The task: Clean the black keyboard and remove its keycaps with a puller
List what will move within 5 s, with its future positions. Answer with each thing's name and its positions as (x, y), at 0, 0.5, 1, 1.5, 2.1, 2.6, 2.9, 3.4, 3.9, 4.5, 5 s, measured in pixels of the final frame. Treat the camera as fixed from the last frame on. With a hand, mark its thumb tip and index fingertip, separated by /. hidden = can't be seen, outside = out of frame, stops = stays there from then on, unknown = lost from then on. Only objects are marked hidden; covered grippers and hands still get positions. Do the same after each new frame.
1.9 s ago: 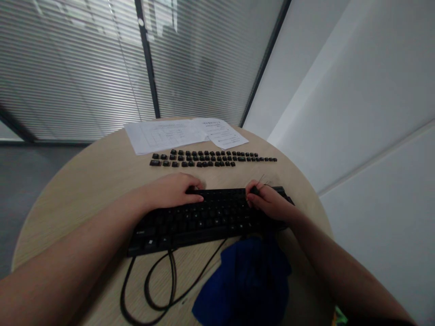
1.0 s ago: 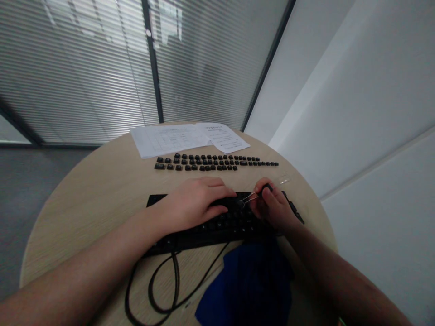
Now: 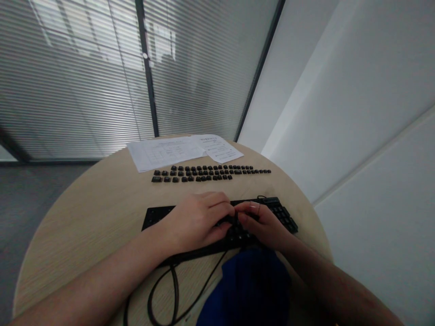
wire keycap puller: (250, 212) (250, 175) (247, 174) (270, 188) (261, 197) (258, 198) (257, 201) (261, 199) (259, 200) (268, 195) (258, 200)
black keycap: (235, 214) (238, 178) (234, 176) stops
black keycap: hidden hidden hidden hidden hidden hidden hidden hidden hidden (251, 204) (235, 207)
left hand: (227, 222)/(232, 220) (206, 200)/(205, 198) (201, 209)/(203, 206) (201, 208)/(205, 207) (202, 208)/(203, 208) (202, 207)/(204, 209) (202, 208)/(203, 209) (202, 207)/(204, 209) (202, 208)/(204, 209) (201, 207)/(203, 210) (231, 216)/(233, 212)
right hand: (234, 217)/(229, 218) (241, 180)/(240, 178) (236, 179)/(235, 176) (272, 172)/(259, 183) (260, 188)/(257, 197) (251, 199)/(254, 206) (250, 202)/(254, 209) (254, 195)/(256, 203) (251, 201)/(255, 210) (263, 189)/(262, 199) (256, 196)/(251, 205)

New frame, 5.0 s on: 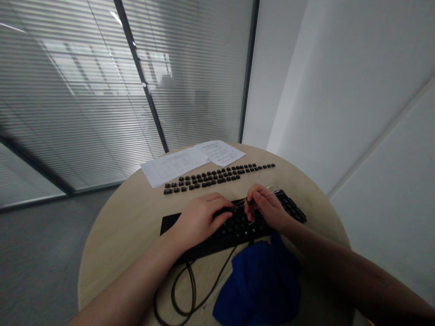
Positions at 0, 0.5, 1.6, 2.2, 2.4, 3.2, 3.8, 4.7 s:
wire keycap puller: (255, 197) (252, 205) (260, 174) (256, 169) (258, 166) (270, 193) (268, 194) (272, 195)
black keycap: (235, 206) (227, 212) (249, 179) (244, 175) stops
left hand: (231, 214)/(234, 211) (225, 216)/(227, 214) (210, 210)/(210, 210) (210, 209)/(209, 210) (210, 210)/(209, 210) (206, 213)/(207, 209) (206, 213)/(207, 209) (212, 211)/(214, 204)
right hand: (251, 193)/(250, 202) (249, 196)/(248, 208) (251, 180)/(250, 179) (247, 174)/(243, 171) (249, 166)/(248, 168) (268, 186)/(267, 192) (263, 190)/(262, 198) (269, 186)/(268, 193)

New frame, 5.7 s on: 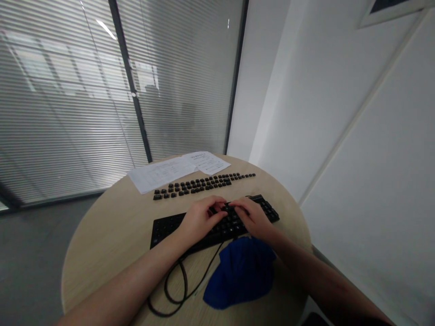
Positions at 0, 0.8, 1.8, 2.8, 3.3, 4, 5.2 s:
wire keycap puller: (239, 207) (248, 180) (264, 189) (258, 196) (255, 198) hidden (254, 199)
black keycap: (226, 206) (238, 183) (234, 182) stops
left hand: (224, 213)/(225, 204) (198, 206)/(198, 207) (200, 208)/(198, 211) (198, 213)/(198, 213) stops
right hand: (236, 209)/(230, 208) (240, 185)/(239, 184) (264, 177)/(256, 186) (253, 191)/(255, 197) (251, 196)/(253, 202) unknown

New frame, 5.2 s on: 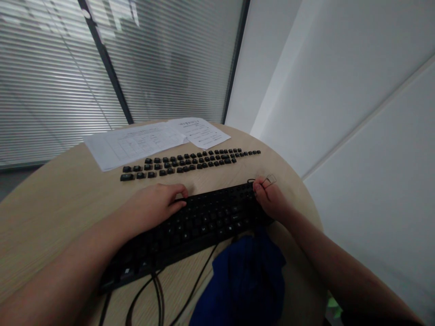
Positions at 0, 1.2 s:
wire keycap puller: (260, 187) (251, 207)
left hand: (183, 203)/(184, 202) (230, 230)/(233, 226)
right hand: (254, 185)/(255, 192) (249, 197)/(248, 204)

